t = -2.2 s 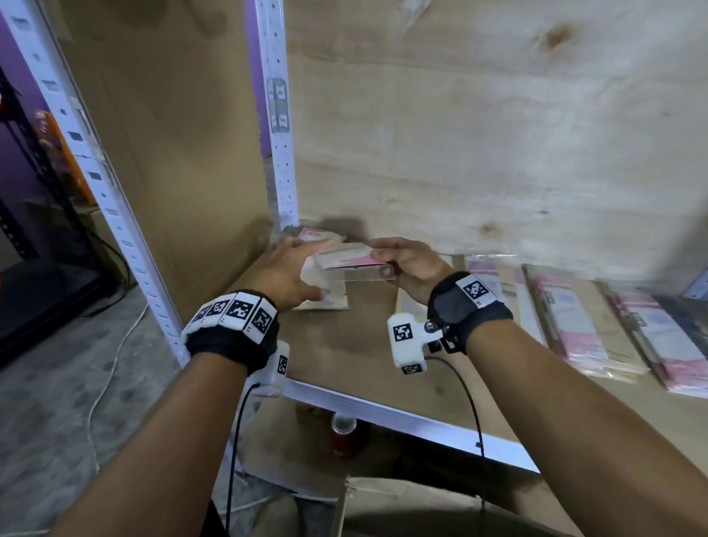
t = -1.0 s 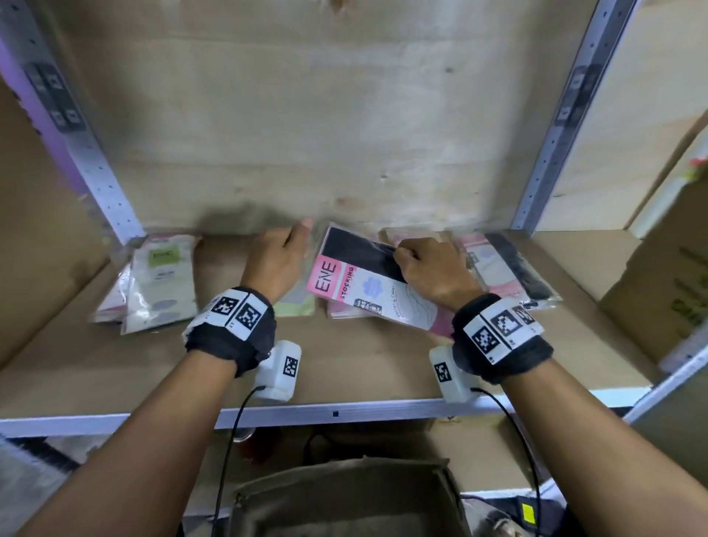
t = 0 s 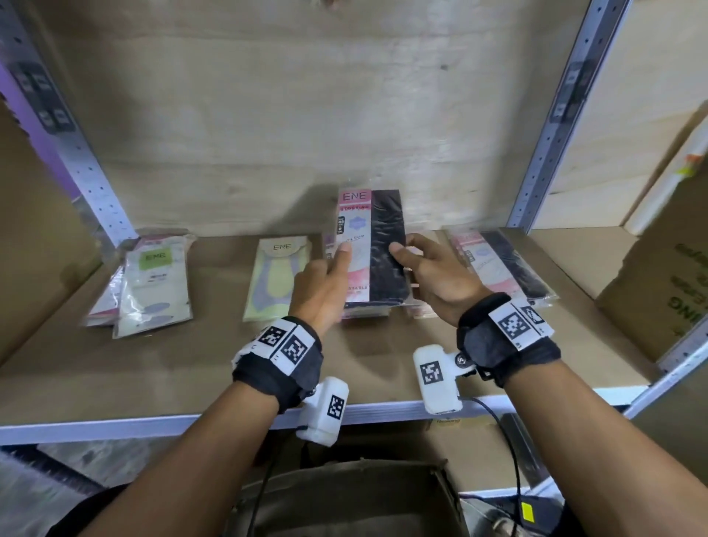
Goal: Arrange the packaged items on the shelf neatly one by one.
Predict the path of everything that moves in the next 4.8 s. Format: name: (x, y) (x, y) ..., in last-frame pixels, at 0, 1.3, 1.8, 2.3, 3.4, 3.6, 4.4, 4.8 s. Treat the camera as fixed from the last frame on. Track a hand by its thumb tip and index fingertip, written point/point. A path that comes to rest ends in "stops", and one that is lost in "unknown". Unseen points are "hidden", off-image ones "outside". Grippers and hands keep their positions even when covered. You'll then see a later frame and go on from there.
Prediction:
pink and black stocking packet: (371, 246) (492, 262) (492, 263) (504, 261) stops
light green foot sock packet: (154, 286) (154, 286) (154, 286) (154, 286) (160, 252) (171, 242) (308, 303) (315, 296)
left hand: (345, 239)/(352, 274) (497, 287)/(482, 277) (502, 282)/(479, 272) (297, 230)/(302, 233) (117, 230)/(141, 260) (168, 211)/(185, 233) (247, 222)/(232, 261) (236, 205)/(259, 247)
right hand: (389, 247)/(388, 253) (532, 267)/(537, 269) (531, 272)/(535, 276) (413, 248)/(415, 252) (185, 272)/(189, 258) (224, 280)/(217, 265) (346, 289)/(342, 292) (359, 285)/(355, 291)

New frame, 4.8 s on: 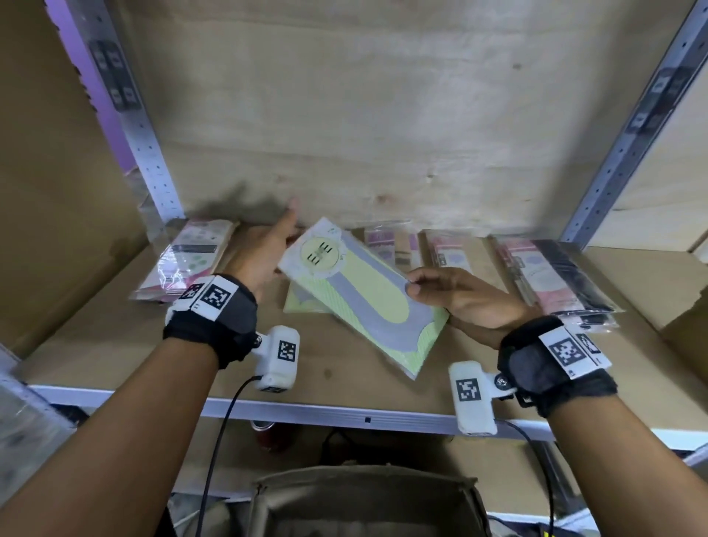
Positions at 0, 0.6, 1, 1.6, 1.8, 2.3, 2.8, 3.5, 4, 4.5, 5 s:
light green foot sock packet: (363, 295) (371, 240) (335, 244) (319, 265) (319, 267) (317, 279) stops
pink and beige stocking packet: (186, 259) (186, 259) (186, 259) (186, 259) (186, 259) (186, 259) (184, 256) (237, 242) (298, 222) (380, 297) (403, 287)
left hand: (293, 195)/(308, 239) (348, 265)/(347, 267) (305, 264)/(298, 268) (303, 293)/(292, 291) (304, 296)/(292, 290) (250, 252)/(242, 254) (164, 270)/(165, 260) (206, 270)/(228, 237) (269, 165)/(274, 156) (311, 208)/(313, 234) (328, 202)/(328, 228)
right hand: (409, 289)/(403, 294) (392, 272)/(391, 263) (354, 268)/(362, 269) (331, 287)/(348, 287) (332, 292)/(351, 288) (315, 256)/(325, 247) (205, 282)/(207, 280) (278, 241)/(269, 231) (349, 209)/(350, 221) (408, 271)/(409, 284) (429, 267)/(440, 290)

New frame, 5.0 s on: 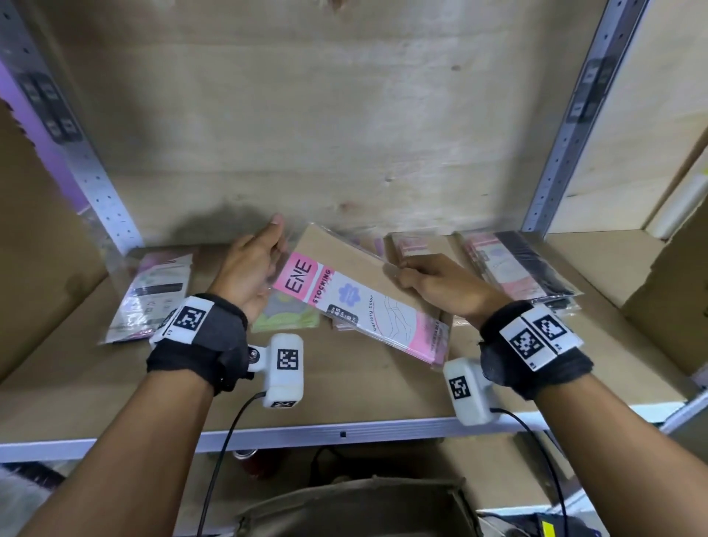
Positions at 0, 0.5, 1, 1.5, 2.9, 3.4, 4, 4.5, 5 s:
pink and beige stocking packet: (363, 295) (359, 298) (374, 249) (404, 222) (447, 269) (448, 270) (421, 257) stops
pink and black stocking packet: (150, 296) (150, 296) (150, 296) (150, 296) (150, 296) (150, 296) (150, 296) (147, 293) (160, 309)
left hand: (280, 217)/(282, 243) (267, 220)/(286, 233) (382, 297)/(385, 292) (393, 279)/(377, 304) (445, 299)/(415, 288) (449, 297)/(415, 288) (242, 243)/(239, 278) (131, 307)/(125, 299) (128, 319)/(133, 333)
right hand: (389, 271)/(401, 293) (392, 282)/(394, 295) (403, 260)/(406, 262) (430, 249)/(426, 240) (474, 297)/(476, 277) (477, 297)/(474, 283) (388, 267)/(376, 265) (193, 306)/(195, 303) (181, 311)/(182, 309)

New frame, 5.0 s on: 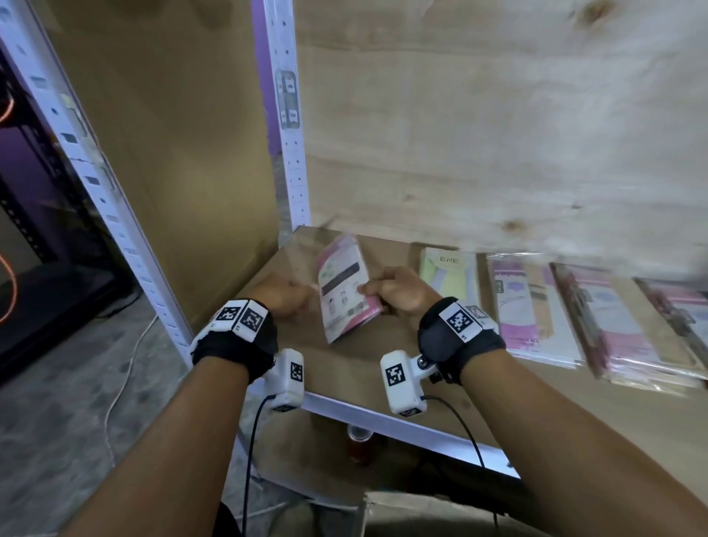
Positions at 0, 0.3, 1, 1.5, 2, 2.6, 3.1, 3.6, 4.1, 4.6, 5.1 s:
pink and black stocking packet: (347, 288) (372, 239) (516, 304) (549, 332) (534, 326) (530, 324) (558, 284) (629, 257) outside outside outside
left hand: (315, 289)/(314, 302) (389, 216)/(387, 243) (490, 264)/(491, 266) (464, 269)/(472, 288) (470, 248)/(474, 278) (460, 247)/(470, 274) (588, 349)/(576, 337) (618, 315)/(614, 313) outside outside outside
right hand: (362, 295)/(364, 293) (414, 283)/(406, 266) (587, 320)/(570, 313) (626, 328)/(609, 320) (616, 327)/(603, 322) (617, 326)/(604, 318) (611, 317)/(622, 312) (694, 327)/(703, 303) outside outside outside

